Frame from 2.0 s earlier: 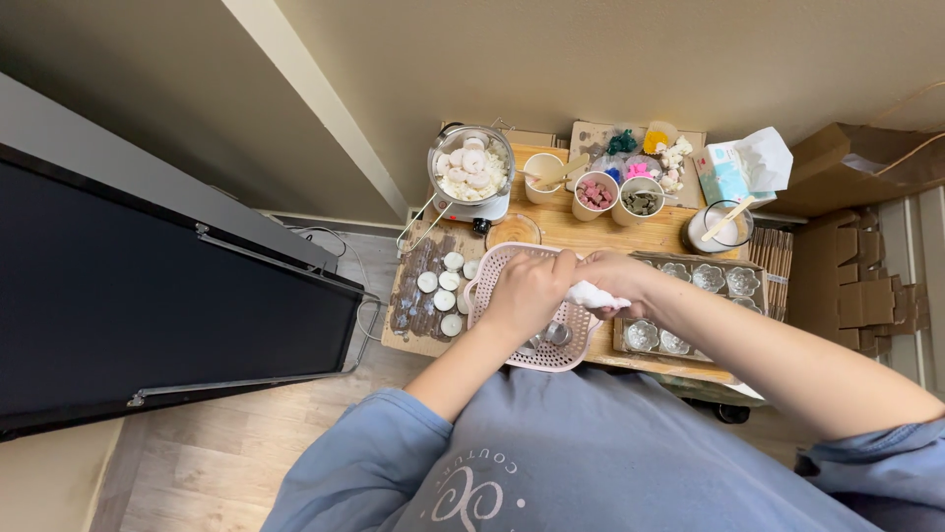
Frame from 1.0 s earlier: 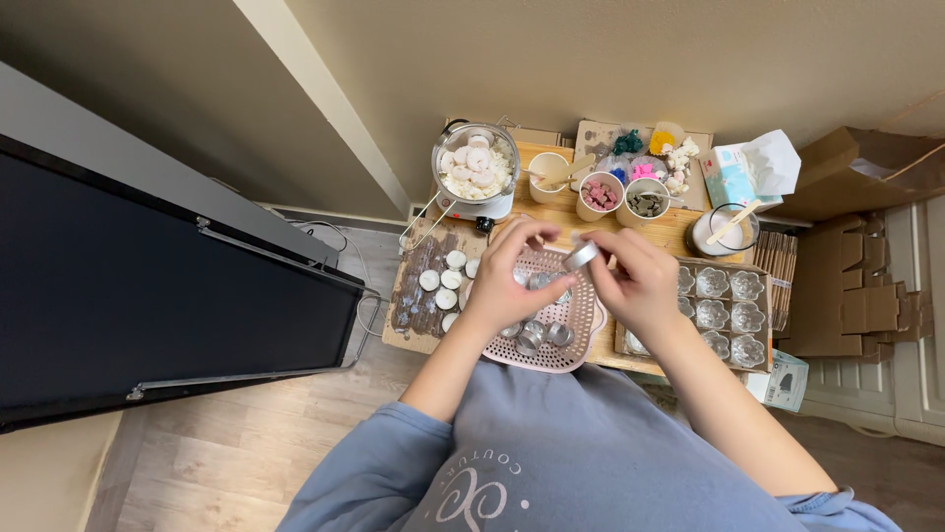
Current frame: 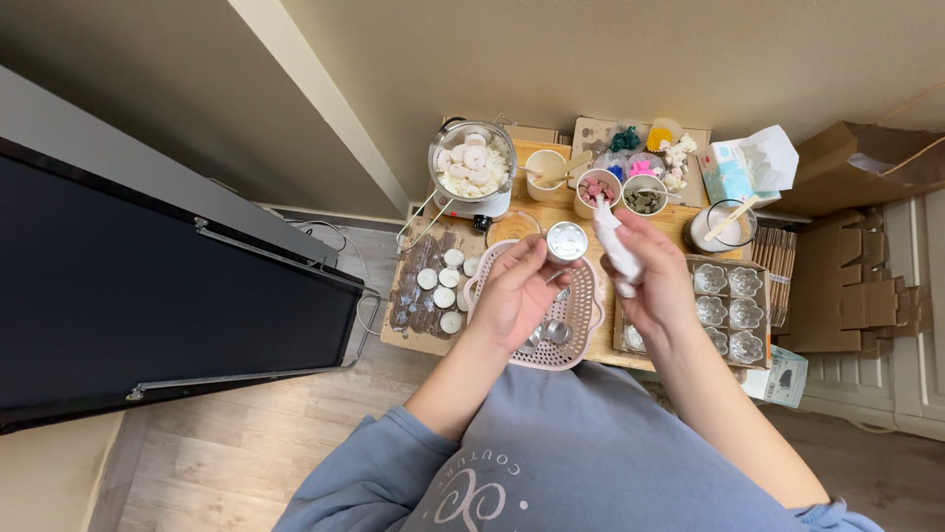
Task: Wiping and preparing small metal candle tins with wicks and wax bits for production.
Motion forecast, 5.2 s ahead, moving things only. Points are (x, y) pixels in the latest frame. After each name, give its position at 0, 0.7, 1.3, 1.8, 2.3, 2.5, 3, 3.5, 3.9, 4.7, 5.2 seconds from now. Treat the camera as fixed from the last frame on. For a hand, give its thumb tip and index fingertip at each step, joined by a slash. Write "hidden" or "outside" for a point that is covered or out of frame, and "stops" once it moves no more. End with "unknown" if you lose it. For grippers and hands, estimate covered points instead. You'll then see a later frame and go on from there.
crumpled white tissue: (616, 245) (587, 278) (611, 273) (561, 219) (560, 251) (558, 274) (621, 239) (591, 293) (620, 279) (633, 297) (622, 317)
small silver candle tin: (565, 242) (573, 246) (562, 244) (576, 255) (571, 263) (570, 247) (569, 252) (576, 261) (546, 276) hidden hidden
left hand: (537, 245)/(550, 241) (574, 261)/(569, 260) (570, 265)/(559, 258) (576, 272)/(573, 251) (568, 279)/(570, 262) (543, 278)/(565, 244) (547, 253)/(556, 242) (566, 274)/(565, 262) (540, 290)/(547, 286) (512, 294)/(508, 280) (534, 321)/(521, 308)
right hand: (635, 224)/(618, 215) (591, 257)/(593, 230) (613, 264)/(596, 244) (594, 238)/(589, 210) (587, 263)/(592, 255) (591, 282)/(582, 274) (636, 245)/(648, 224) (593, 276)/(584, 246) (632, 282)/(629, 260) (642, 290)/(636, 271) (634, 315)/(628, 296)

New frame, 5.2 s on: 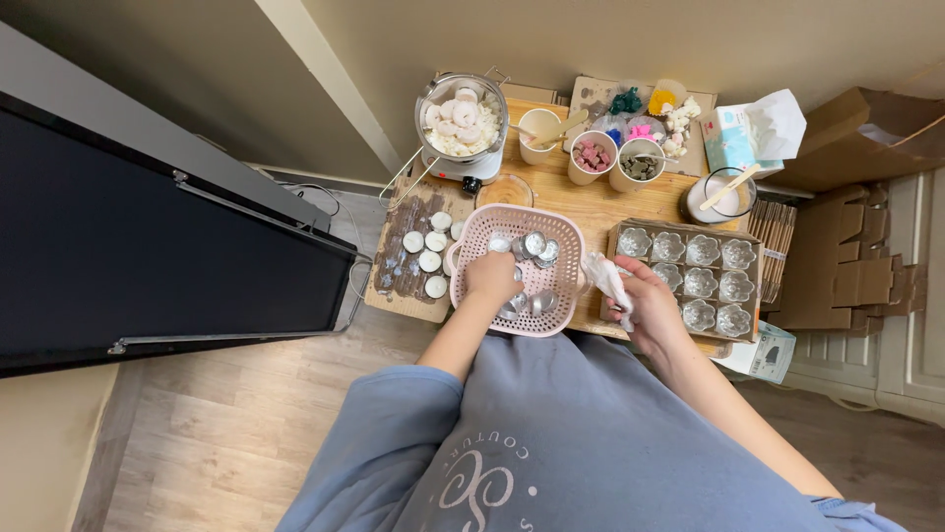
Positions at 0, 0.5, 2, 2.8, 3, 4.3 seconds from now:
crumpled white tissue: (607, 282) (601, 281) (543, 262) (527, 243) (531, 246) (544, 241)
small silver candle tin: hidden hidden (540, 261) (528, 242) (534, 243) (540, 232)
left hand: (519, 285)/(507, 272) (515, 287)/(501, 264) (558, 274)/(556, 246) (533, 259)/(546, 236) (538, 257)/(547, 236) (542, 244)/(551, 227)
right hand: (618, 280)/(614, 261) (612, 267)/(598, 258) (572, 281)/(557, 263) (551, 288)/(526, 238) (555, 290)/(536, 236) (561, 283)/(541, 228)

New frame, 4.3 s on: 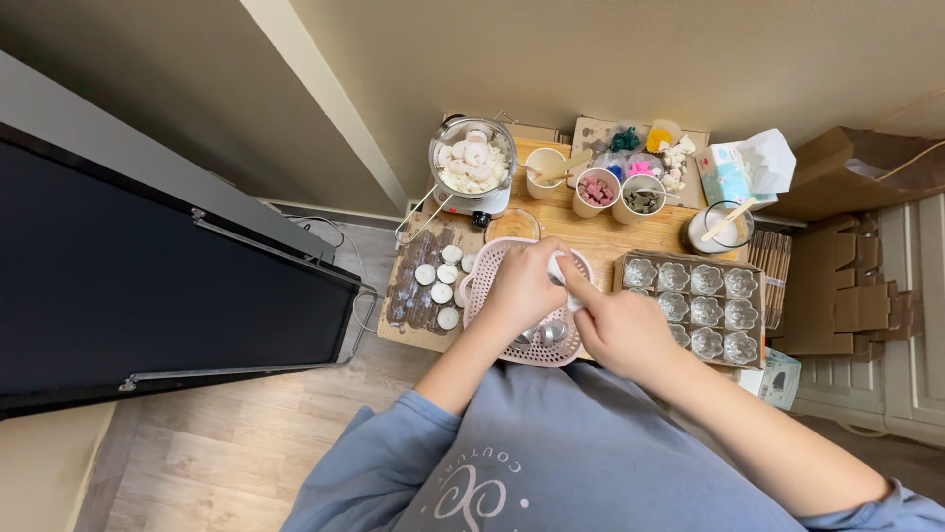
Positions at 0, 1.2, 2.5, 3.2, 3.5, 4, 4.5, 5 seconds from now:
crumpled white tissue: (563, 276) (584, 283) (606, 265) (603, 244) (609, 236) (594, 234) stops
small silver candle tin: (558, 267) (569, 273) (579, 265) (585, 264) (584, 255) (584, 243) (585, 228) (593, 225)
left hand: (561, 279)/(568, 263) (564, 283)/(562, 265) (598, 285)/(580, 235) (592, 267)/(581, 250) (581, 253)/(582, 243) (565, 239)/(560, 236) (576, 226)/(569, 214) (583, 232)/(581, 207)
right hand: (581, 317)/(559, 264) (602, 293)/(624, 308) (633, 268)/(623, 263) (610, 264)/(612, 246) (606, 253)/(614, 246) (592, 246)/(607, 242) (593, 234)/(593, 242) (592, 234)/(589, 245)

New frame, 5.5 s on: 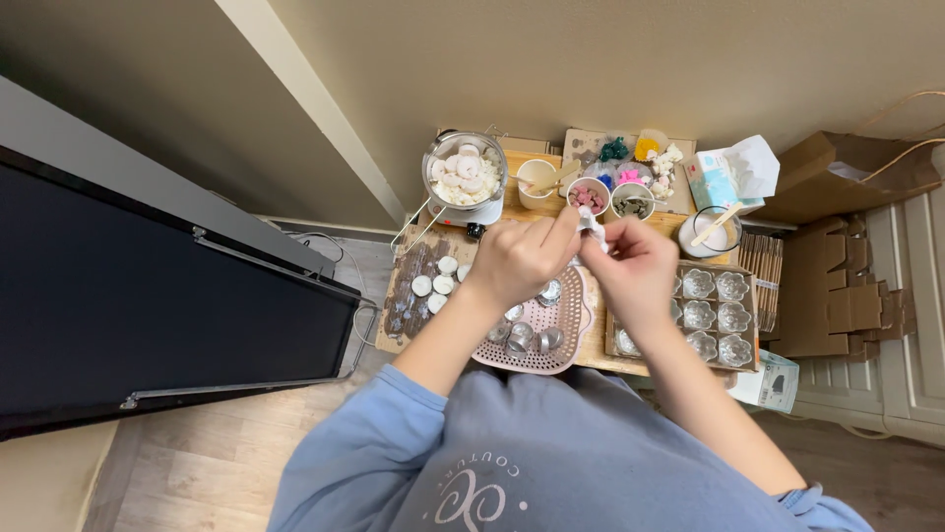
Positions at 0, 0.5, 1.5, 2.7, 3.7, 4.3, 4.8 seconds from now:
crumpled white tissue: (591, 228) (582, 246) (580, 251) (599, 274) (627, 271) (639, 252) (643, 239)
small silver candle tin: (582, 229) (571, 243) (582, 229) (585, 263) (588, 263) (609, 254) (597, 254)
left hand: (575, 235)/(571, 211) (561, 250)/(550, 247) (573, 227)/(569, 216) (585, 291)/(598, 236) (602, 287)/(619, 232) (594, 260)/(625, 222) (594, 271)/(595, 235)
right hand: (582, 239)/(591, 246) (574, 259)/(594, 260) (586, 240)/(586, 253) (601, 272)/(621, 285) (631, 265)/(624, 269) (643, 243)/(634, 250) (650, 247)/(652, 226)

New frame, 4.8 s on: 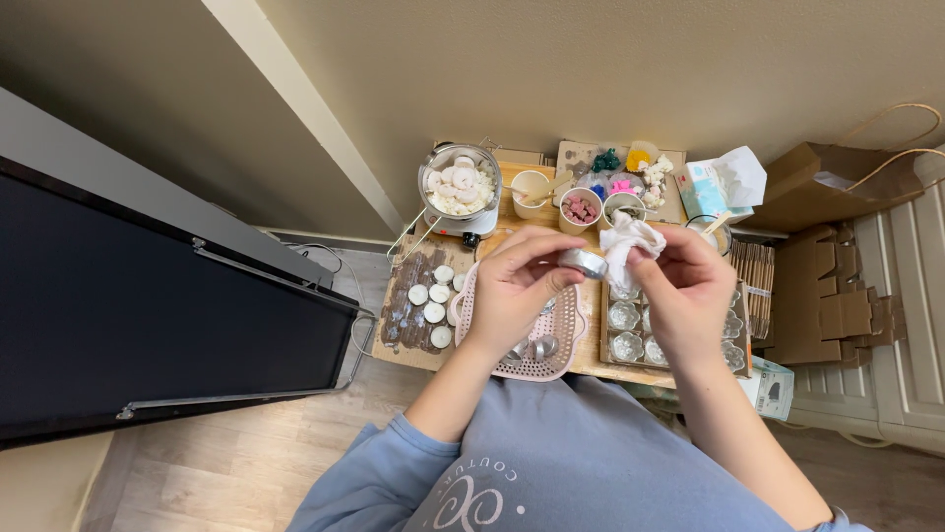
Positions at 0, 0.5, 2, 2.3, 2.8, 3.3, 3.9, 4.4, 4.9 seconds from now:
crumpled white tissue: (628, 248) (620, 257) (615, 295) (618, 292) (601, 285) (614, 278) (555, 290) (556, 289) (556, 302)
small silver candle tin: (582, 263) (589, 277) (498, 292) (498, 292) hidden hidden hidden hidden hidden
left hand: (579, 279)/(580, 244) (574, 285)/(585, 252) (520, 322)/(497, 317) (511, 328)/(500, 314) (572, 297)/(571, 263) (589, 308)/(566, 269) (576, 314)/(576, 277) (565, 296)/(565, 272) (563, 292)/(558, 270)
right hand: (635, 256)/(636, 236) (625, 277)/(631, 257) (622, 296)/(615, 286) (628, 293)/(622, 284) (617, 283)/(602, 272) (645, 280)/(631, 257) (576, 315)/(554, 290) (581, 313)/(568, 281) (558, 296)/(553, 320)

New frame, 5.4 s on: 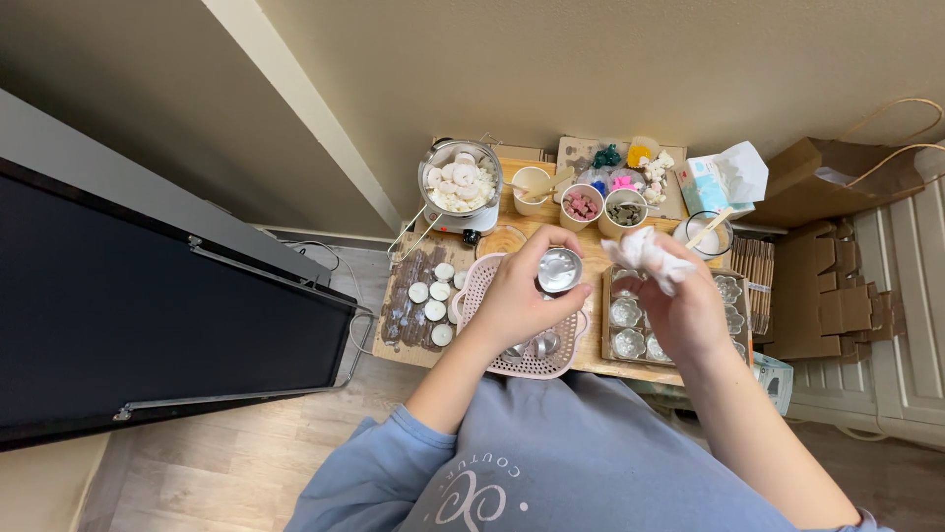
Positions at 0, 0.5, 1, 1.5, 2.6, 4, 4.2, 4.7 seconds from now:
crumpled white tissue: (650, 257) (636, 264) (576, 281) (564, 268) (608, 243) (589, 258) (593, 250) (586, 247)
small silver candle tin: (558, 269) (554, 277) (566, 277) (563, 272) (551, 266) hidden hidden (542, 237)
left hand: (588, 287)/(571, 254) (600, 302)/(579, 279) (593, 290)/(578, 260) (566, 274)/(569, 256) (586, 275)/(572, 242) (578, 274)/(567, 254) (572, 262)/(570, 236) (528, 227)/(533, 201)
right hand: (649, 251)/(624, 244) (623, 264)/(637, 248) (580, 288)/(586, 266) (564, 273)/(572, 257) (635, 242)/(638, 222) (589, 269)/(598, 252) (587, 261)/(598, 254) (585, 266)/(573, 263)

